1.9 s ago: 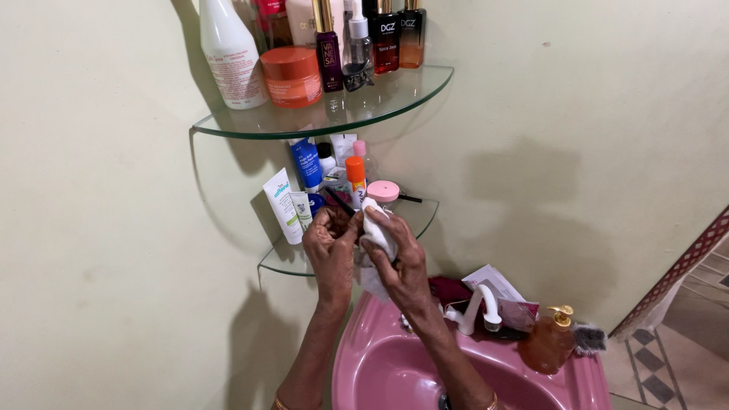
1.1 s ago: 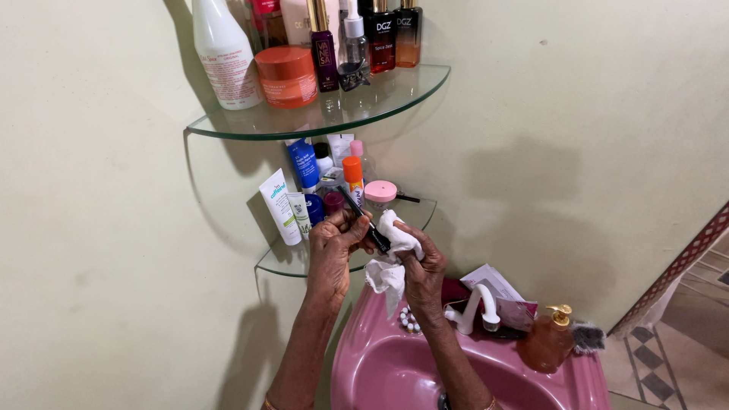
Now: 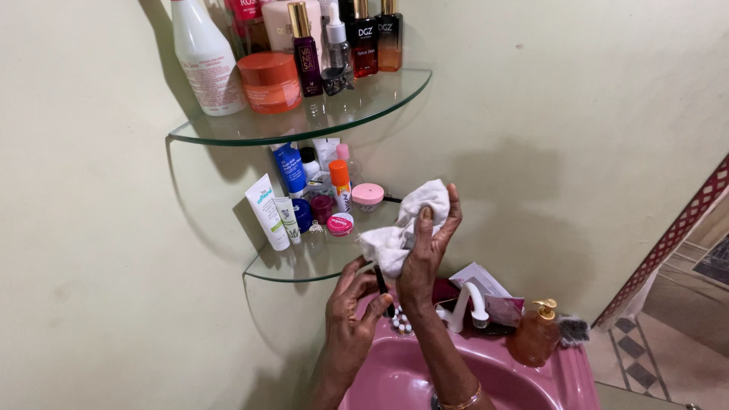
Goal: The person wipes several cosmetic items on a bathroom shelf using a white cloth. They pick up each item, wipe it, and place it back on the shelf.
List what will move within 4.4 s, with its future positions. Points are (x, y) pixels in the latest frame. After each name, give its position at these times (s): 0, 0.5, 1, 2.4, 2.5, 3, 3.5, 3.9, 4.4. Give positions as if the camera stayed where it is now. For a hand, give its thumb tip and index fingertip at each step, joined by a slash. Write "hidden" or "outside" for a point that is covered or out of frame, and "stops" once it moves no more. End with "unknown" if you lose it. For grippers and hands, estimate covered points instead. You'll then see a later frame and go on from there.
white cloth: (406, 228) (382, 241) (387, 241) (387, 256) (389, 254) (390, 276) (403, 244) (390, 255) (386, 251)
long black tapered eyeliner tube: (383, 288) (359, 250) (361, 239) (341, 237) (343, 238) (355, 234) (349, 231) (369, 234) (364, 238)
left hand: (381, 289)/(378, 278) (362, 254)/(357, 237) (370, 245)/(366, 236) (329, 232)/(336, 231) (330, 232)/(338, 231) (353, 233)/(343, 219) (341, 251)/(342, 233) (370, 250)/(372, 250) (365, 259)/(371, 250)
right hand: (427, 213)/(445, 192) (372, 245)/(373, 221) (378, 252)/(378, 220) (385, 249)/(388, 224) (396, 243)/(398, 219) (380, 247)/(376, 230) (398, 223)/(399, 202) (412, 231)/(387, 218) (377, 236)/(373, 228)

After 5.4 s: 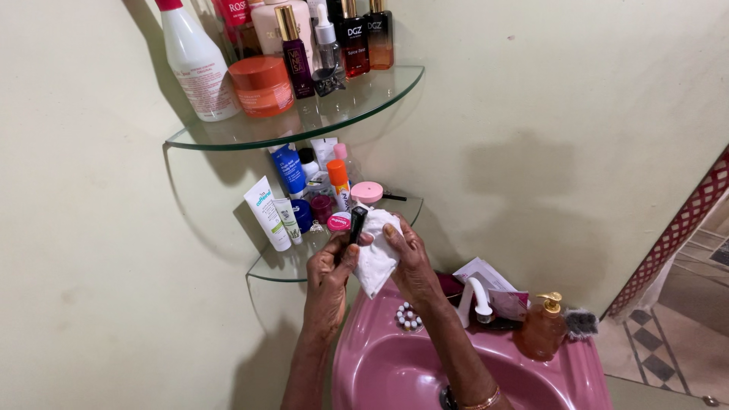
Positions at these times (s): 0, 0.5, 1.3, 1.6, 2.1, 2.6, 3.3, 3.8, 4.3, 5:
white cloth: (377, 251) (375, 237) (381, 230) (372, 233) (377, 260) (390, 248) (399, 235) (364, 234) (374, 233) (358, 238)
long black tapered eyeliner tube: (355, 229) (361, 224) (381, 213) (350, 218) (345, 224) (343, 222) (360, 235) (358, 229) (353, 262) (347, 219)
left hand: (361, 247)/(369, 238) (356, 245)/(346, 208) (357, 235)/(345, 218) (366, 219)/(359, 210) (326, 208)/(335, 202) (323, 215)/(319, 193) (332, 257)/(340, 232) (356, 259)/(351, 249) (364, 266)/(362, 261) (353, 262)/(347, 254)
right hand: (386, 230)/(379, 216) (403, 227)/(377, 209) (368, 229)/(367, 209) (355, 243)/(361, 211) (366, 249)/(363, 232) (381, 238)/(379, 219) (396, 211)/(386, 204) (378, 233)/(376, 213) (375, 226)/(371, 218) (353, 240)/(355, 219)

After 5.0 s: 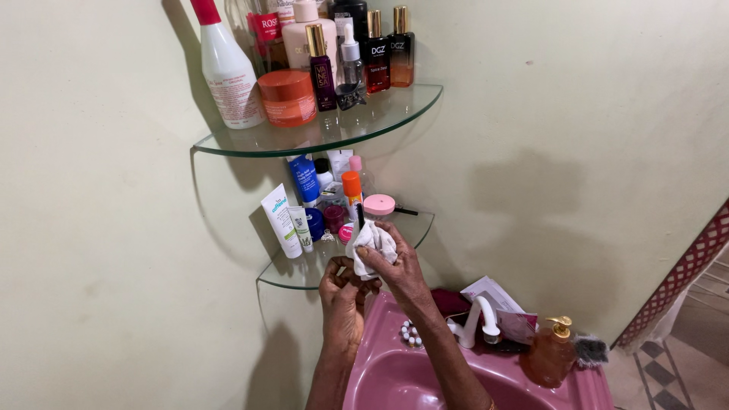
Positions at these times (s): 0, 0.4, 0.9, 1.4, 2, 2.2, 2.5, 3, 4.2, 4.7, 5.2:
white cloth: (371, 247) (376, 250) (367, 276) (382, 262) (388, 256) (388, 262) (387, 269) (385, 263) outside (417, 409) (417, 409)
long black tapered eyeliner tube: (361, 228) (359, 223) (355, 243) (356, 229) (358, 227) (361, 229) (362, 231) (360, 225) (330, 246) (329, 242) (319, 228)
left hand: (365, 271)/(360, 263) (352, 229)/(349, 227) (343, 207)/(350, 210) (351, 215)/(341, 201) (361, 219)/(344, 211) (361, 222)/(347, 211) (361, 222)/(349, 210) (368, 230)/(364, 239) (335, 235)/(323, 237) (326, 235)/(322, 234) (317, 248)/(315, 243)
right hand: (367, 249)/(369, 229) (364, 252)/(367, 233) (373, 261)/(360, 247) (388, 258)/(381, 238) (379, 260)/(386, 240) (387, 253)/(385, 243) (394, 251)/(386, 242) (396, 252)/(391, 242) outside (326, 227)/(336, 225) (310, 218)/(320, 216)

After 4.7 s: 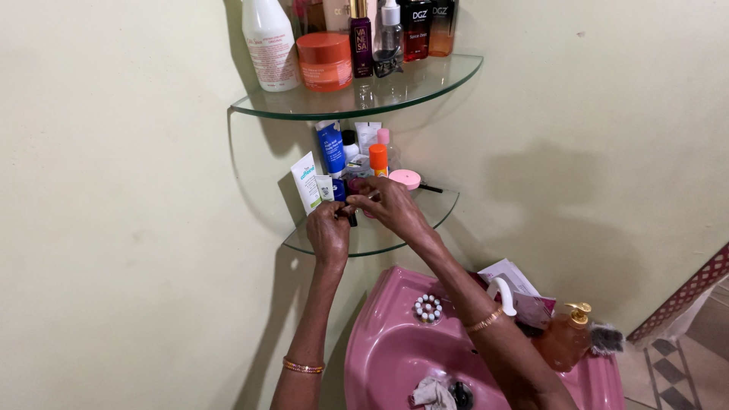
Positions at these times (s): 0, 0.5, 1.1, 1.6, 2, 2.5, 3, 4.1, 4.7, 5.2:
white cloth: (432, 394) (432, 394) (432, 394) (432, 394) (432, 394) (428, 363) (433, 373) (483, 405) (457, 315) (422, 266)
long black tapered eyeliner tube: (351, 214) (341, 200) (339, 193) stops
short flat dark grey cosmetic tool: (460, 393) (460, 393) (460, 393) (460, 393) (460, 393) (460, 393) (460, 393) hidden (445, 298) (406, 278)
left hand: (348, 207)/(345, 205) (339, 219)/(337, 214) (341, 222)/(337, 216) (341, 224)/(336, 216) (346, 228)/(340, 224) (353, 243)/(340, 231) (360, 253)/(338, 237) (456, 351)/(451, 352) (438, 304)/(436, 295) (406, 286)/(405, 275)
right hand: (351, 198)/(360, 197) (334, 189)/(344, 188) (336, 200)/(342, 185) (338, 200)/(340, 178) (380, 209)/(378, 195) (411, 399)/(404, 372) (433, 407)/(429, 387) outside/(486, 393) (473, 317)/(483, 310) (432, 257)/(419, 266)

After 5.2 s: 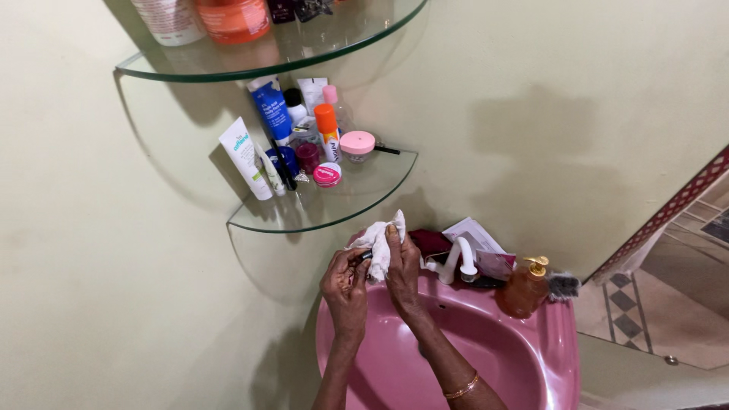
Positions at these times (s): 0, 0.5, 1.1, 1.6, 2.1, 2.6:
white cloth: (379, 241) (346, 223) (356, 222) (318, 221) (347, 237) (343, 262)
short flat dark grey cosmetic tool: (364, 255) (347, 221) (349, 223) (329, 214) (277, 226) (326, 226)
left hand: (366, 263)/(364, 251) (335, 244)/(334, 228) (335, 234)/(344, 246) (326, 234)/(330, 233) (277, 240)/(291, 232) (315, 237)/(330, 247)
right hand: (393, 229)/(380, 239) (369, 224)/(358, 224) (366, 218)/(371, 202) (357, 225)/(350, 216) (375, 225)/(360, 213) (361, 236)/(354, 216)

